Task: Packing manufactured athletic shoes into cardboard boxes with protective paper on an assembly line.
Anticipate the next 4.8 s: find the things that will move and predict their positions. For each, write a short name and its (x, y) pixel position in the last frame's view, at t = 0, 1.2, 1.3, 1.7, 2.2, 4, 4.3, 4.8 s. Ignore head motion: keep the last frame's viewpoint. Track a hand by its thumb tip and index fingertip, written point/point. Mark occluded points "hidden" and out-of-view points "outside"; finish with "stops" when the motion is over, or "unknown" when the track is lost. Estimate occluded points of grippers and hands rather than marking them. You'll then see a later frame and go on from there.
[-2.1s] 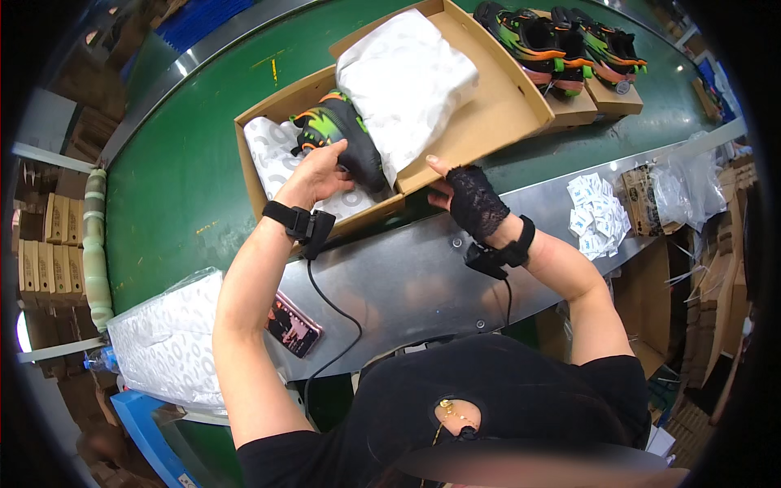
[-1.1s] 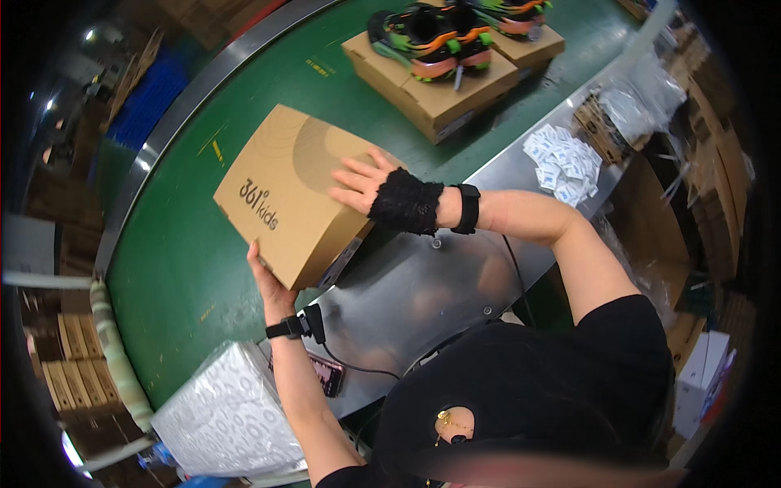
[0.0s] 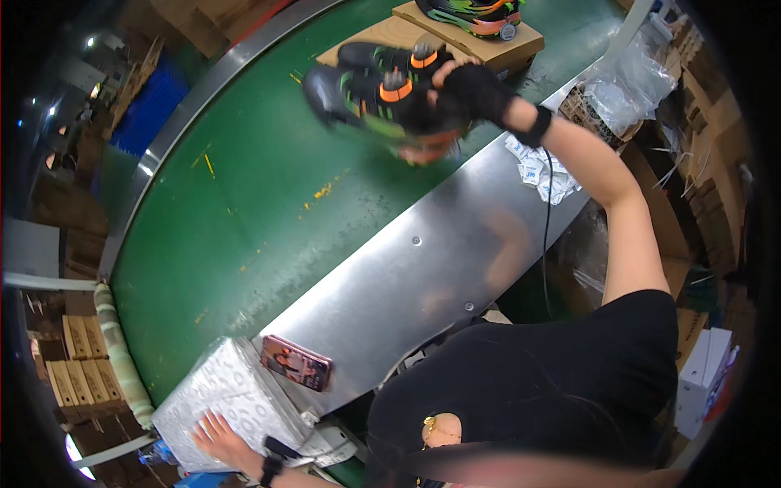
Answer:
brown cardboard shoebox: (381, 37) (344, 113) (370, 117) (374, 162) (314, 220) stops
black and green sneaker: (372, 107) (405, 317) stops
black and green sneaker: (397, 63) (378, 270) stops
white patterned tissue sheet: hidden hidden hidden hidden hidden (270, 215) (336, 181) (375, 117)
left hand: (196, 425)/(201, 414) (366, 190)/(337, 155) (340, 193)/(312, 180) (290, 243)/(274, 226) (239, 315)/(231, 303) (295, 136)/(264, 123) (293, 211)/(262, 192) (265, 242)/(282, 247)
right hand: (434, 104)/(443, 87) (358, 124)/(352, 100) (393, 77)/(389, 56) (522, 114)/(522, 106) (508, 167)/(507, 156) (392, 52)/(391, 40) (494, 14)/(505, 6) (546, 35)/(569, 14)

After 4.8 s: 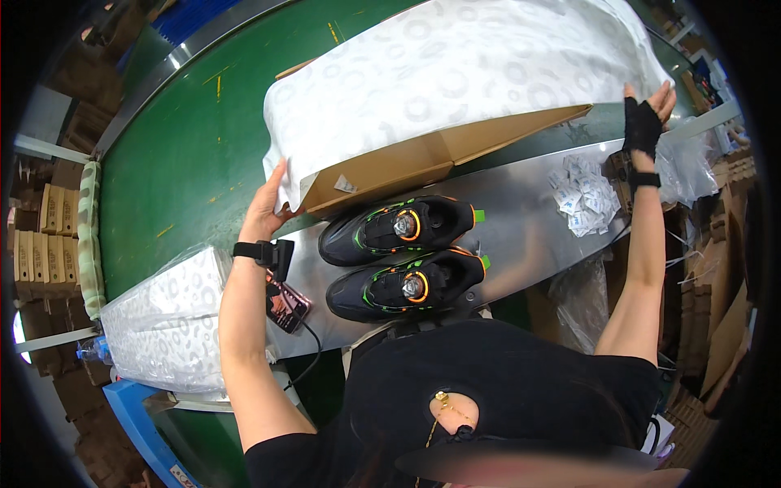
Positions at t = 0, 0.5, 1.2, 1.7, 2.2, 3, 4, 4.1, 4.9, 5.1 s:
brown cardboard shoebox: (397, 165) (397, 165) (397, 165) (397, 165) (397, 165) (397, 165) (351, 140) (349, 139) (312, 128) (318, 121)
black and green sneaker: (406, 287) (393, 282) outside (462, 31) (318, 185) (333, 197) hidden hidden hidden hidden
black and green sneaker: (398, 231) (398, 231) (398, 231) (398, 231) (398, 231) (383, 228) (318, 108) (325, 111) hidden hidden
white patterned tissue sheet: (458, 79) (331, 93) (293, 122) (360, 110) (382, 78) (403, 86) (407, 77) (407, 77) hidden hidden
left hand: (287, 158)/(299, 170) (289, 165)/(288, 161) (248, 202)/(239, 194) (226, 200)/(223, 196) (291, 116)/(293, 109) (377, 155)/(356, 131) (283, 102)/(298, 109) (295, 102)/(306, 113) (258, 157)/(278, 164) (259, 154)/(283, 148)
right hand: (634, 89)/(663, 84) (432, 300)/(452, 282) (429, 24)/outside (514, 91)/(514, 83) (318, 168)/(327, 164) (418, 245)/(435, 223) (427, 185)/(423, 166) (421, 180)/(418, 161) (387, 153)/(361, 135) (387, 147)/(366, 128)

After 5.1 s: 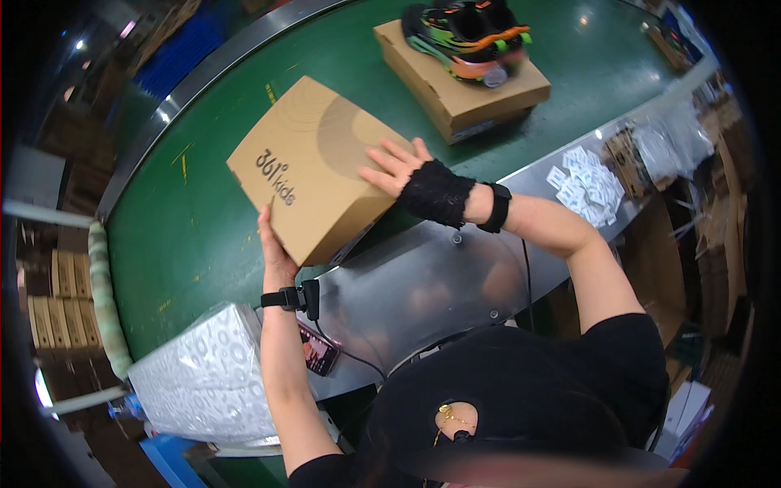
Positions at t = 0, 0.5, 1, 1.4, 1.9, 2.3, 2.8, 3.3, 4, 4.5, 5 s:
brown cardboard shoebox: (317, 168) (201, 251) (217, 473) (217, 473) (217, 473) hidden hidden hidden hidden hidden hidden
brown cardboard shoebox: (464, 91) (464, 91) (464, 91) (464, 91) (439, 75) (397, 113) (410, 138) (385, 159) (385, 160) (392, 154) (401, 186)
black and green sneaker: (454, 43) (449, 38) (437, 46) (443, 269) (452, 310) stops
black and green sneaker: (498, 27) (500, 26) (476, 17) (425, 211) (426, 265) stops
white patterned tissue sheet: hidden hidden hidden hidden hidden hidden hidden hidden (212, 384) (210, 392) (271, 270)
small white desiccant packet: hidden hidden hidden hidden hidden hidden hidden hidden (416, 163) (379, 183) (379, 183)
left hand: (265, 209)/(288, 198) (190, 333)/(182, 321) (222, 445)/(226, 444) (261, 219)/(226, 192) (470, 221)/(426, 178) (440, 194)/(375, 149) (386, 185)/(354, 169) (375, 232)/(351, 209) (253, 380)/(223, 381) (164, 430)/(166, 429) (202, 232)/(208, 191)
right hand: (389, 183)/(365, 169) (483, 18)/(491, 20) (482, 41)/(487, 34) (499, 232)/(506, 225) (464, 122)/(445, 99) (474, 141)/(468, 93) (559, 78)/(549, 64) (555, 174)/(560, 163) (463, 171)/(443, 139) (443, 191)/(420, 186) (341, 256)/(294, 187)

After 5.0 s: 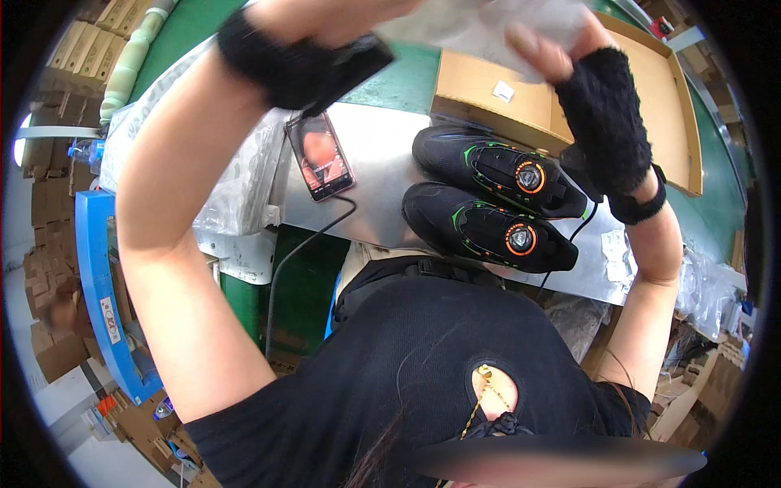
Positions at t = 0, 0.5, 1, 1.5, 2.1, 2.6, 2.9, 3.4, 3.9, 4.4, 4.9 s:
brown cardboard shoebox: (525, 98) (525, 98) (525, 98) (525, 98) (525, 98) (525, 98) (525, 98) (525, 98) (525, 98) (525, 98) (516, 62)
black and green sneaker: (491, 228) (491, 228) (491, 228) (477, 224) (549, 58) (476, 104) (476, 104) hidden hidden hidden hidden
black and green sneaker: (500, 172) (500, 172) (500, 172) (500, 172) (500, 172) (500, 172) (509, 163) (495, 161) (519, 133) (472, 20) (501, 52)
white patterned tissue sheet: (458, 27) (529, 44) (598, 71) (583, 80) (579, 64) (605, 62) (601, 71) (557, 61) (623, 61) stops
left hand: outside (476, 50)/(468, 19) (425, 42)/(421, 61) (447, 70)/(451, 75) (389, 59)/(390, 57) (525, 65)/(520, 60) (533, 86)/(536, 76) (479, 91)/(471, 85) (489, 175)/(524, 93) (479, 18)/(481, 25) (511, 37)/(489, 57)
right hand: (527, 73)/(528, 10) (716, 164)/(718, 160) (704, 187)/(728, 191) (511, 270)/(535, 262) (572, 52)/(567, 66) (533, 134)/(542, 132) (523, 205)/(546, 200) (508, 181)/(524, 187) (541, 160)/(569, 157) (634, 127)/(637, 122) (570, 111)/(557, 116)

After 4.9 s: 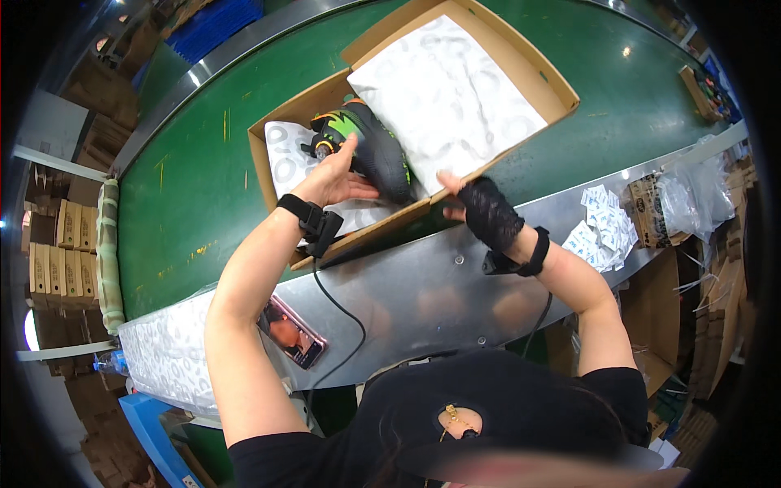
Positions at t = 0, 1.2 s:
brown cardboard shoebox: (372, 165) (343, 168)
left hand: (356, 136)/(358, 159) (258, 178)/(293, 170)
right hand: (442, 180)/(441, 181) (412, 138)/(381, 106)

